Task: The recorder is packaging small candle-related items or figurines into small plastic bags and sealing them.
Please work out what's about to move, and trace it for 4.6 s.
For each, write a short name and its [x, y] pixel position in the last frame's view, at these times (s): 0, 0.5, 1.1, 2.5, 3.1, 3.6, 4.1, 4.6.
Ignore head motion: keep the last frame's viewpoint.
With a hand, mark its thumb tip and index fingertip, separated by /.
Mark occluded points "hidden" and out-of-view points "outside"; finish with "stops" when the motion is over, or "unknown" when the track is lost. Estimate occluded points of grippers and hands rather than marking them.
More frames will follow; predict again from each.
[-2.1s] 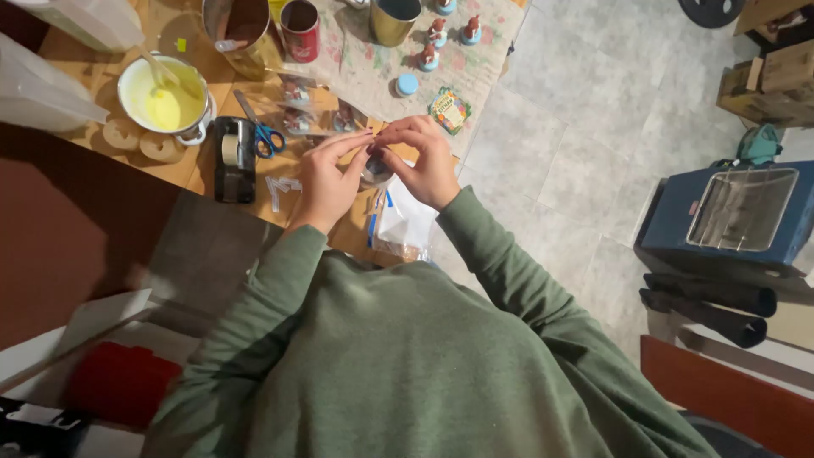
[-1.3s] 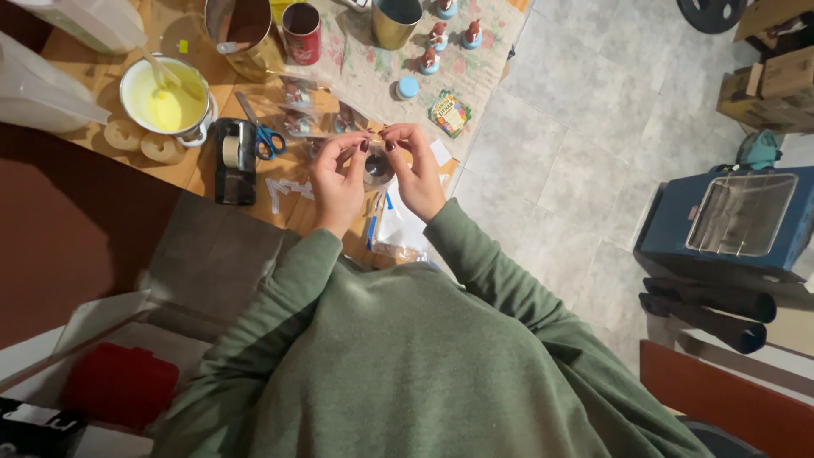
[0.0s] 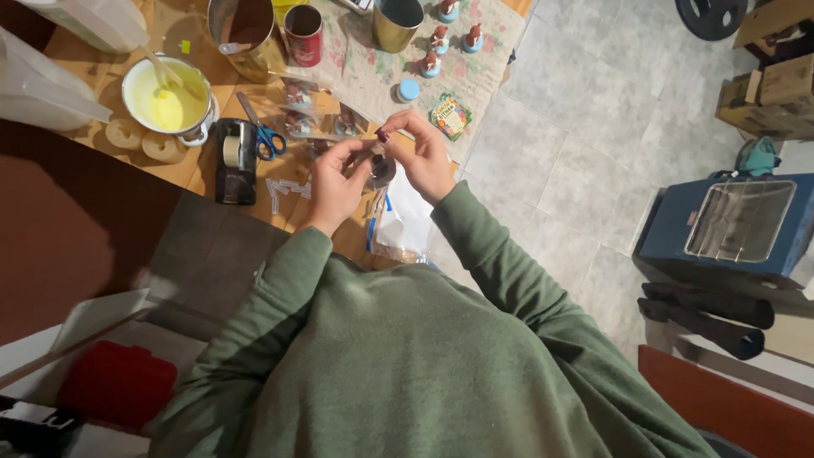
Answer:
left hand: [372, 159]/[374, 142] [388, 194]/[369, 135] [387, 192]/[353, 131] [382, 196]/[367, 144] [327, 220]/[326, 216] [245, 236]/[231, 214] [206, 228]/[206, 221] [197, 230]/[208, 221]
right hand: [382, 142]/[384, 136] [375, 197]/[380, 173] [381, 198]/[389, 181] [385, 198]/[411, 139] [428, 218]/[429, 219] [326, 242]/[327, 248] [248, 206]/[256, 212] [247, 242]/[249, 246]

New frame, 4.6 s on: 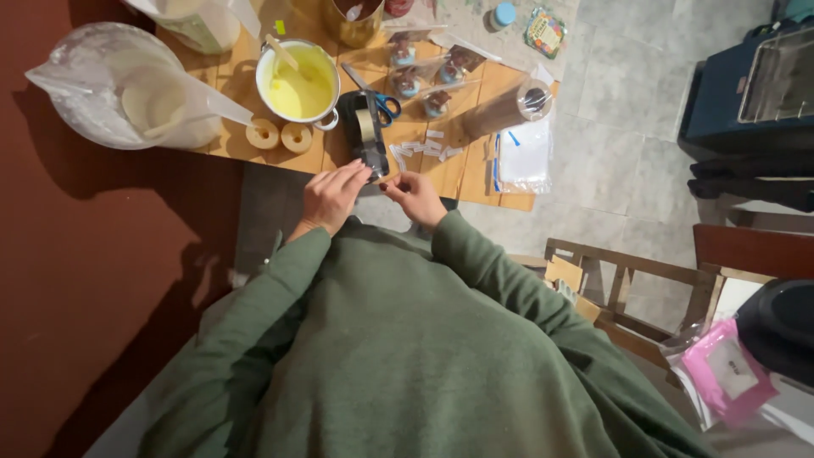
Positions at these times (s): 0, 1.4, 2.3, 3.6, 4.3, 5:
cylindrical candle in clear plastic bag: [511, 108] [511, 108] [511, 108] [533, 91] [535, 90] [548, 90]
piece of clear tape: [378, 181] [467, 190] [563, 96] [567, 54] [567, 57] [570, 62]
left hand: [356, 181]/[367, 169] [355, 177]/[373, 162] [549, 99]/[550, 96] [559, 60]/[557, 54] [553, 69]/[554, 55] [556, 76]/[572, 56]
right hand: [385, 187]/[386, 190] [474, 193]/[473, 192] [569, 95]/[590, 48] [577, 56]/outside [579, 63]/outside [582, 71]/[592, 11]

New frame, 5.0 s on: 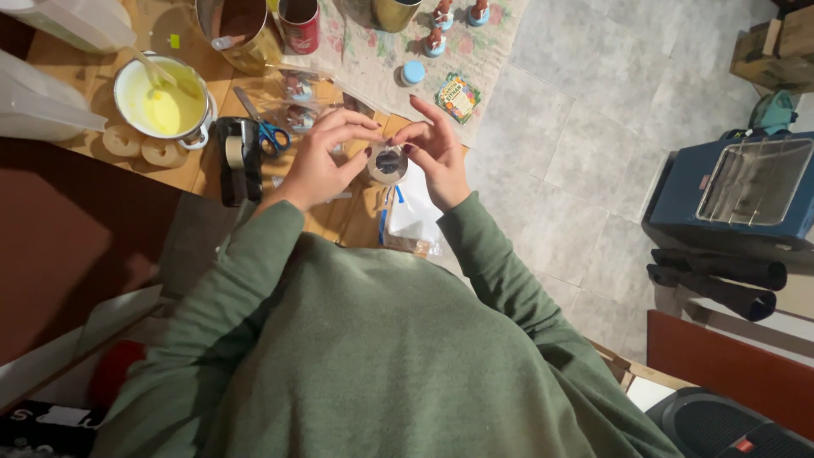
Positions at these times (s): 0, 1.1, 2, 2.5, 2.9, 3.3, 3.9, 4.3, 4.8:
piece of clear tape: [387, 142] hidden [387, 179] [388, 176] [391, 171] [394, 172] [394, 149] [398, 151] [402, 150]
left hand: [368, 153]/[378, 137] [375, 195]/[362, 151] [380, 180]/[370, 176] [381, 179]/[373, 175] [385, 172]/[376, 173] [383, 170]/[366, 166] [384, 174]/[385, 143] [388, 175]/[388, 153] [390, 174]/[393, 157]
right hand: [406, 152]/[414, 99] [395, 202]/[453, 137] [396, 184]/[424, 137] [402, 181]/[431, 130] [401, 177]/[436, 130] [402, 175]/[444, 128] [404, 152]/[425, 101] [409, 159]/[426, 107] [406, 157]/[429, 100]

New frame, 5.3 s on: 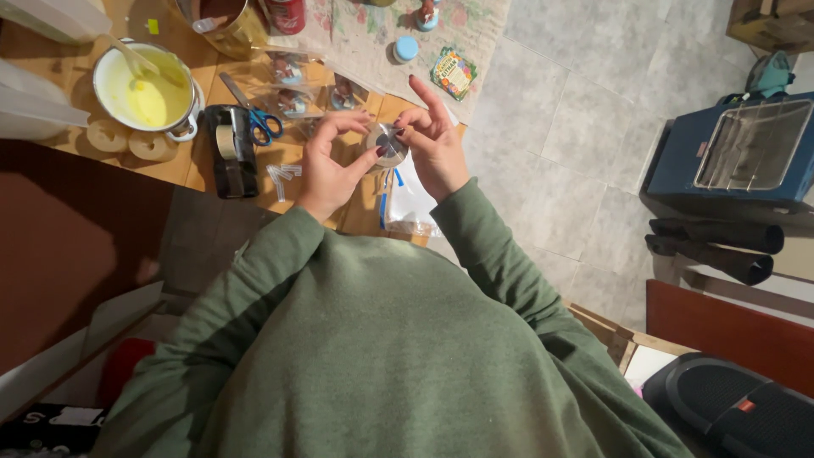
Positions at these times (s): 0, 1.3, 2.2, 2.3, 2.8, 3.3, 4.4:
left hand: [377, 149]/[364, 132] [390, 169]/[391, 136] [386, 172]/[389, 138] [386, 172]/[389, 138] [388, 174]/[390, 137] [387, 174]/[389, 139] [391, 178]/[380, 107]
right hand: [402, 136]/[412, 81] [392, 154]/[420, 94] [400, 151]/[400, 149] [399, 152]/[399, 149] [389, 161]/[401, 152] [388, 152]/[413, 110] [390, 135]/[400, 98]

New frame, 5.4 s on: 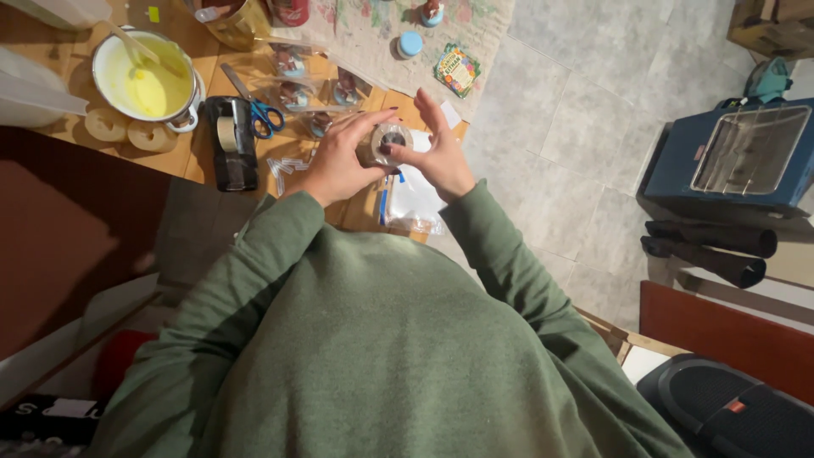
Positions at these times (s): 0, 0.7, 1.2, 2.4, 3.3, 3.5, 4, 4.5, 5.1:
piece of clear tape: hidden hidden hidden [198, 212] [66, 224] [23, 244] outside outside outside
small white backing strip: hidden hidden hidden [188, 218] [56, 234] [13, 262] outside outside outside
left hand: [396, 169]/[395, 110] [388, 168]/[385, 104] [233, 158]/[241, 152] [170, 220]/[170, 205] [59, 234]/[75, 211] [17, 259]/outside outside outside outside
right hand: [389, 150]/[423, 88] [407, 187]/[449, 117] [335, 214]/[336, 216] [207, 231]/[218, 230] [43, 236]/[65, 221] [38, 251]/[15, 250] [21, 283]/outside [28, 298]/outside [36, 298]/outside

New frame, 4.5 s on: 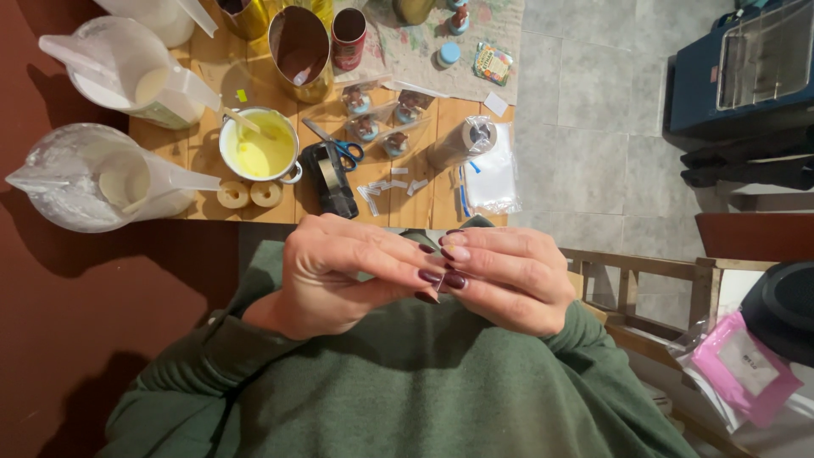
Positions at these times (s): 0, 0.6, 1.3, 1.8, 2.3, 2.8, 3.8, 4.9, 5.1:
piece of clear tape: [435, 240] [432, 241] [433, 241] [433, 241] [432, 241] [431, 242] [432, 240] [442, 240] [384, 196]
small white backing strip: [440, 284] [438, 287] [439, 287] [438, 287] [438, 286] [435, 285] [437, 289] [423, 268] [429, 236]
left hand: [425, 290]/[419, 280] [421, 292]/[416, 282] [424, 294]/[418, 284] [421, 292]/[416, 282] [421, 292]/[416, 282] [420, 293]/[414, 283] [421, 293]/[416, 284] [394, 246]/[382, 214] [357, 206]/[340, 183]
right hand: [444, 277]/[460, 276] [446, 277]/[456, 277] [447, 277]/[459, 278] [445, 279]/[457, 277] [445, 278]/[458, 280] [440, 280]/[454, 278] [434, 271]/[458, 276] [434, 269]/[459, 276] [449, 235]/[454, 234]

